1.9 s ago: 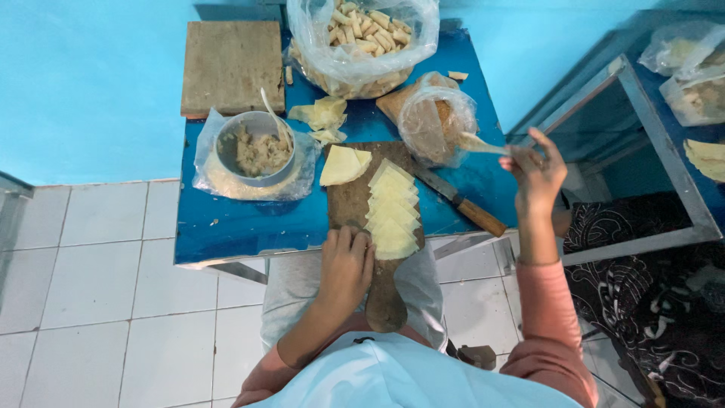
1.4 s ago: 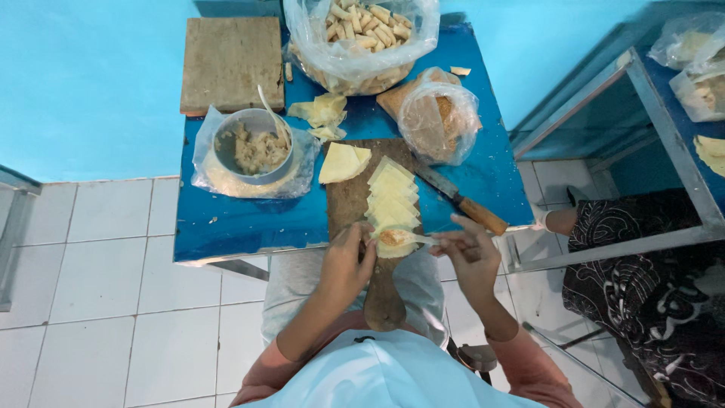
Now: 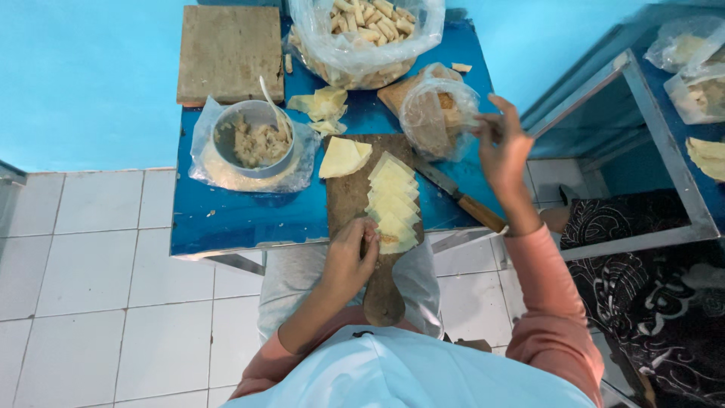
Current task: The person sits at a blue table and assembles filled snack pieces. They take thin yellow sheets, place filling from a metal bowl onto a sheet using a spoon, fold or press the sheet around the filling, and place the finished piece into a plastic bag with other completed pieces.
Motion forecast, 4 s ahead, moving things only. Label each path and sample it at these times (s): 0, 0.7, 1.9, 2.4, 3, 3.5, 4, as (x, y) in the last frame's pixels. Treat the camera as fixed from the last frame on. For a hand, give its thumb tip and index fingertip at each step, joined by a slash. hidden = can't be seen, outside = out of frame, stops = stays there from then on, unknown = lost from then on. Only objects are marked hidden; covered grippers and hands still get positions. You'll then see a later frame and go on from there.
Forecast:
small white plastic spoon: (462, 118) (486, 140) (417, 228) (469, 170) (453, 128) stops
left hand: (375, 237)/(371, 230) (376, 240)/(370, 230) (376, 251)/(394, 233) (375, 243)/(378, 220) (378, 242)/(377, 217) (385, 243)/(391, 223) (386, 249)/(389, 239)
right hand: (484, 119)/(492, 95) (522, 142)/(535, 123) (448, 231)/(456, 210) (515, 179)/(527, 162) (423, 222)/(434, 191) (410, 242)/(420, 215) (402, 244)/(416, 217)

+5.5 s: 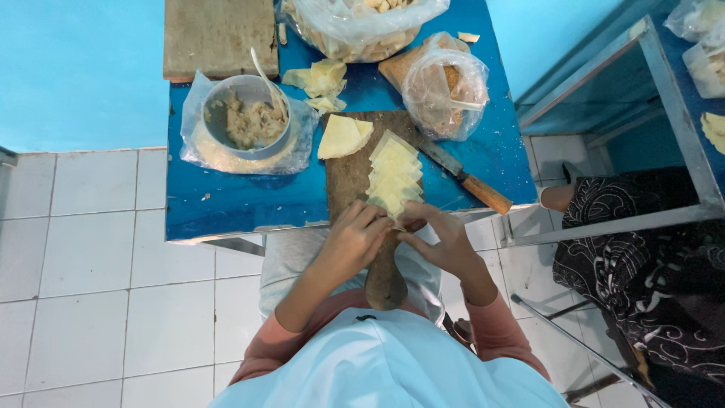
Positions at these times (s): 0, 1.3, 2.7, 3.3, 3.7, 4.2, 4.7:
thin yellow wrapper sheet: (395, 222) (392, 218) (393, 214) (393, 208) (393, 204) (392, 197) (393, 188)
left hand: (384, 236)/(390, 224) (380, 227)/(382, 217) (384, 221)/(391, 214) (385, 211)/(387, 206) (386, 211)/(387, 206) (384, 207)/(388, 196) (385, 204)/(383, 175)
right hand: (401, 235)/(407, 205) (400, 223)/(398, 194) (407, 219)/(404, 176) (404, 214)/(400, 190) (403, 208)/(402, 188) (398, 202)/(398, 183) (397, 194)/(410, 164)

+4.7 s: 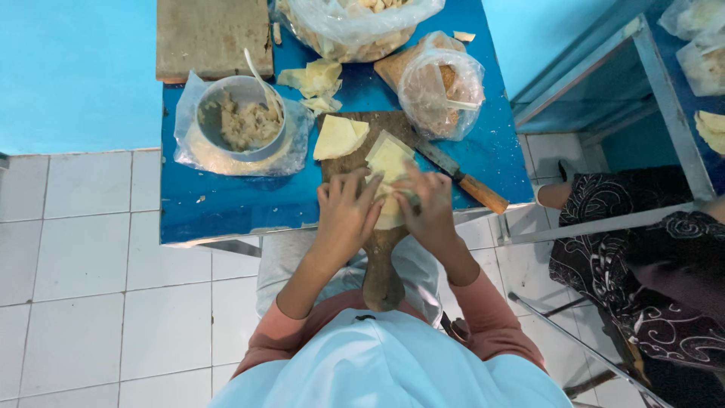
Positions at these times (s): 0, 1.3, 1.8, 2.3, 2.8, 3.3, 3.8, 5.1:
small white plastic spoon: (455, 104) (455, 104) (455, 104) (455, 104) (454, 102) (450, 104) (485, 115) (405, 213)
small rolled snack piece: (464, 36) (464, 36) (459, 35) outside hidden hidden hidden hidden
left hand: (381, 204)/(379, 176) (390, 204)/(364, 154) (391, 203)/(368, 158) (391, 202)/(369, 158) (392, 203)/(371, 159) (386, 199)/(372, 165) (374, 225)/(358, 194) (376, 215)/(370, 204)
right hand: (394, 194)/(406, 164) outside (452, 34)/outside outside (461, 102)/(472, 67) (471, 99)/(487, 63) (526, 121)/(538, 98) (444, 233)/(442, 230)

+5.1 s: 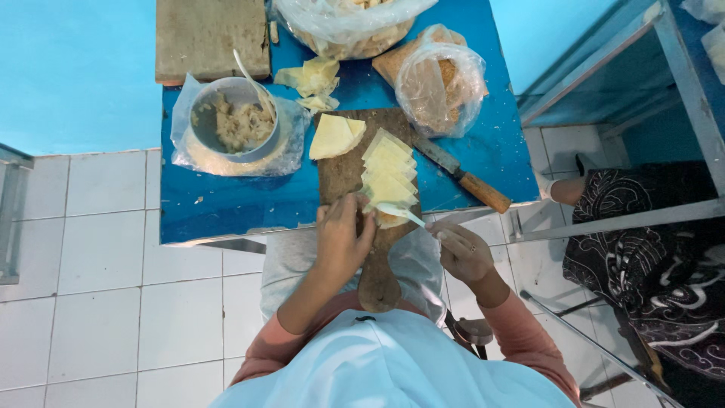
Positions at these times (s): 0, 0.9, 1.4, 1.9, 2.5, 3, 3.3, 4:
small white plastic spoon: (402, 213) (460, 115) (455, 119) stops
left hand: (372, 215)/(365, 204) (382, 212)/(377, 202) (382, 219)/(385, 210) (380, 223)/(384, 212) (379, 222)/(381, 214) (378, 234)/(381, 219) (378, 224)/(382, 215) (377, 220)/(376, 211)
right hand: (442, 233)/(439, 231) (481, 132)/(492, 103) (407, 218)/(415, 201) (401, 219)/(404, 187) (393, 226)/(400, 202) (392, 223)/(392, 204) (392, 229)/(397, 206) (390, 221)/(391, 202)

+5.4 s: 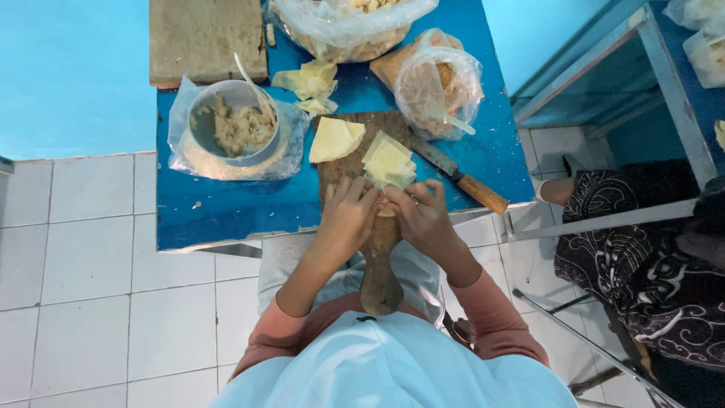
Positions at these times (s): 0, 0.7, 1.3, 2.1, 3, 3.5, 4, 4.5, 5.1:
small white plastic spoon: (454, 121) (454, 121) (454, 121) (454, 121) (450, 102) (478, 120) (409, 193) (403, 200) (459, 134)
thin yellow wrapper sheet: (386, 199) (392, 180) (395, 206) hidden hidden hidden hidden hidden hidden
left hand: (377, 208)/(379, 197) (374, 197)/(367, 169) (384, 211)/(358, 163) (373, 193)/(351, 159) (372, 194)/(357, 167) (371, 214)/(356, 193) (367, 206)/(362, 203) (372, 203)/(366, 196) (382, 200)/(382, 190)
right hand: (393, 204)/(390, 192) (398, 184)/(412, 149) (399, 214)/(394, 170) (464, 95)/(471, 46) (472, 95)/(484, 63) (514, 126)/(529, 102) (445, 197)/(457, 183) (449, 214)/(447, 213) (428, 187)/(437, 164)

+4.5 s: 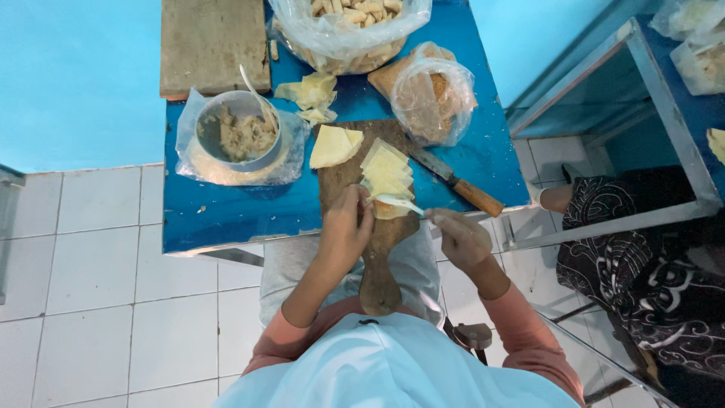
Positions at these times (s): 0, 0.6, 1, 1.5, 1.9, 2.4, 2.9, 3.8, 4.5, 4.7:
small white plastic spoon: (400, 203) (452, 138) stops
left hand: (370, 206)/(364, 199) (380, 202)/(379, 193) (381, 209)/(383, 200) (379, 210)/(382, 199) (381, 217)/(382, 205) (376, 208)/(381, 199) (375, 206)/(379, 198) (377, 210)/(377, 203) stops
right hand: (445, 216)/(442, 214) (424, 190)/(431, 167) (408, 208)/(416, 185) (388, 211)/(396, 187) (395, 217)/(392, 193) (393, 208)/(394, 182) (397, 203)/(394, 189) (392, 208)/(386, 197) (404, 209)/(400, 192) (393, 210)/(395, 187)

